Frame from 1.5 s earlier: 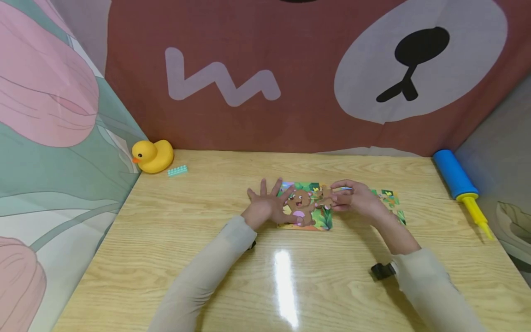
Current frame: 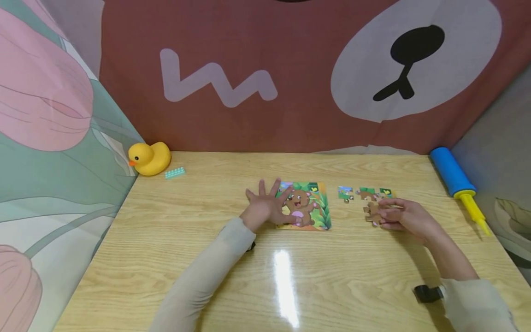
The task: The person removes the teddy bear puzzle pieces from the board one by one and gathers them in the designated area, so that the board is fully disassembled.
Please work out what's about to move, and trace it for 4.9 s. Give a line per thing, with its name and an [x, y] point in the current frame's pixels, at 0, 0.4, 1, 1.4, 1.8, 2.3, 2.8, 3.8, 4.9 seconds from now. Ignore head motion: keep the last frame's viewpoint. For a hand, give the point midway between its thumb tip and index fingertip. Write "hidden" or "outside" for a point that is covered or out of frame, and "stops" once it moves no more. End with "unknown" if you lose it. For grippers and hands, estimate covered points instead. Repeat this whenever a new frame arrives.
bear paw puzzle piece with yellow patch: [286, 205] [286, 205] [286, 205] [286, 205] [286, 205] [286, 205] [286, 205] [285, 203] [308, 198]
right hand: [383, 208] [391, 204] [391, 202] [390, 199] [370, 192] [330, 186] [301, 190] [294, 196] [316, 192]

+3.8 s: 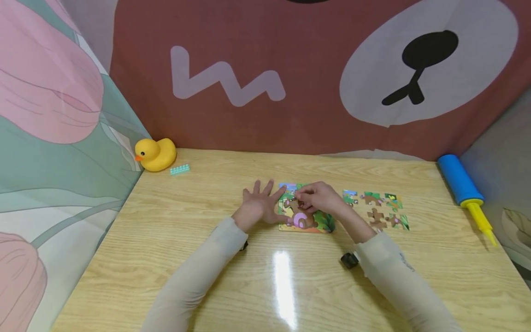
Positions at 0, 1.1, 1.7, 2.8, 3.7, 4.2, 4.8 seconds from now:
bear paw puzzle piece with yellow patch: [289, 204] [312, 200] [337, 197] [354, 212] stops
right hand: [298, 197] [321, 194] [346, 191] [364, 206] [365, 200] [347, 200] [332, 203]

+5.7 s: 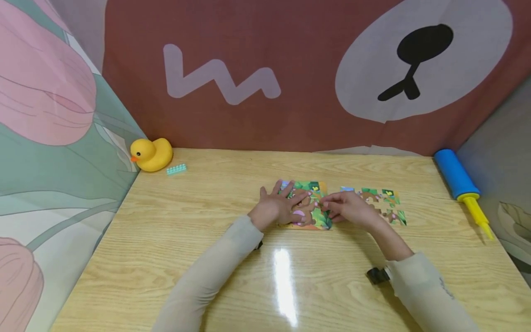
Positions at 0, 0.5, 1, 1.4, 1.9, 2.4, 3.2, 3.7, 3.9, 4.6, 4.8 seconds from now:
green leafy corner puzzle piece: [322, 220] [322, 219] [322, 217] [340, 216] [375, 224] [399, 234] [402, 241] stops
right hand: [325, 203] [324, 206] [326, 207] [343, 207] [377, 214] [399, 223] [417, 224] [378, 207] [354, 205] [313, 203] [312, 203]

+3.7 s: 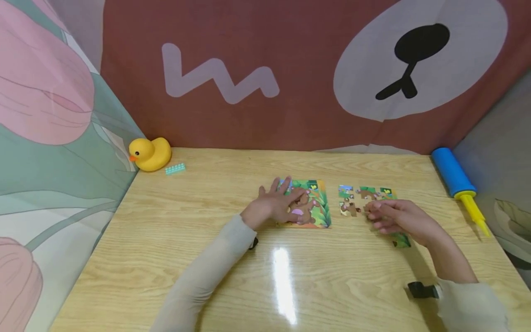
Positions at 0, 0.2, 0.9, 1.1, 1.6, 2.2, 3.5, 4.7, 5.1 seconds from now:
pink belly and brown foot puzzle piece: [302, 219] [302, 219] [302, 219] [302, 219] [302, 217] [304, 214] [363, 227] [376, 238] [371, 239]
right hand: [376, 206] [352, 204] [312, 202] [311, 202] [308, 207] [316, 205] [374, 216] [393, 220] [397, 218]

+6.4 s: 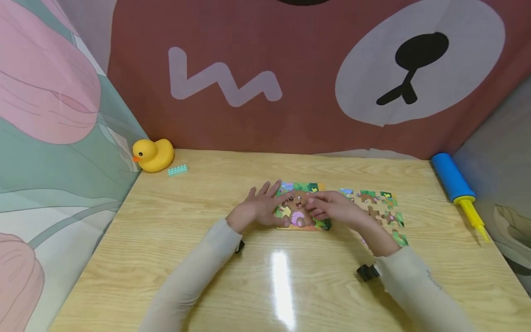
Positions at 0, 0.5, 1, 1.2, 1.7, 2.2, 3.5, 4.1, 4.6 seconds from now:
bear foot and yellow star corner puzzle piece: [285, 220] [285, 220] [285, 220] [285, 220] [285, 218] [286, 217] [340, 219] [348, 232] hidden
right hand: [309, 201] [298, 200] [294, 205] [294, 206] [290, 206] [291, 208] [346, 208] [354, 219] unknown

